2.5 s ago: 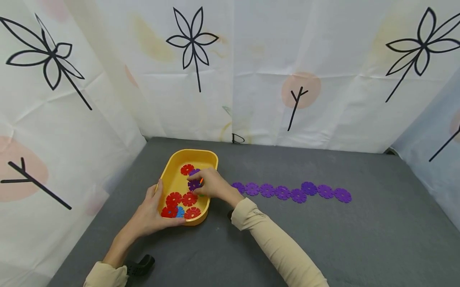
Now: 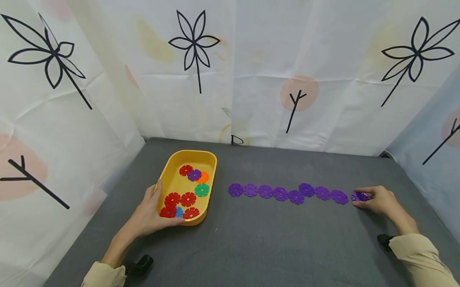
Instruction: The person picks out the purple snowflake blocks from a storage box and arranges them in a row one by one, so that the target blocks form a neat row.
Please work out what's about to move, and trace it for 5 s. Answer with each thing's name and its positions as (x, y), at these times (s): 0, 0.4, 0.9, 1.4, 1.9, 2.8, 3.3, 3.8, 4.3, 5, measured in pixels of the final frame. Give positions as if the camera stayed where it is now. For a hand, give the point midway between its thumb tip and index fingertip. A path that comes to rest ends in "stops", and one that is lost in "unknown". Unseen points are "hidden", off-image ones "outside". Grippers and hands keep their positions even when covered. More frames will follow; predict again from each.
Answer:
purple snowflake block: (194, 175) (194, 175) (194, 175) (194, 175) (194, 175) (194, 175) (194, 174) (194, 186) stops
right hand: (357, 198) (353, 196) (335, 186) (282, 172) (229, 175) (192, 181) (187, 182) stops

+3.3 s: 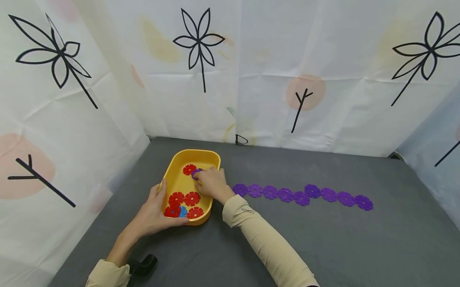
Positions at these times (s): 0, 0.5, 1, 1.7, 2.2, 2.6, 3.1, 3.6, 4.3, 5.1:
purple snowflake block: (198, 174) (198, 186) (197, 187) (197, 185) (197, 175) (204, 168) (214, 178) (224, 189) (239, 198) (271, 200)
right hand: (191, 182) (193, 187) (193, 188) (192, 185) (190, 174) (198, 167) (210, 177) (220, 189) (234, 199) (268, 200)

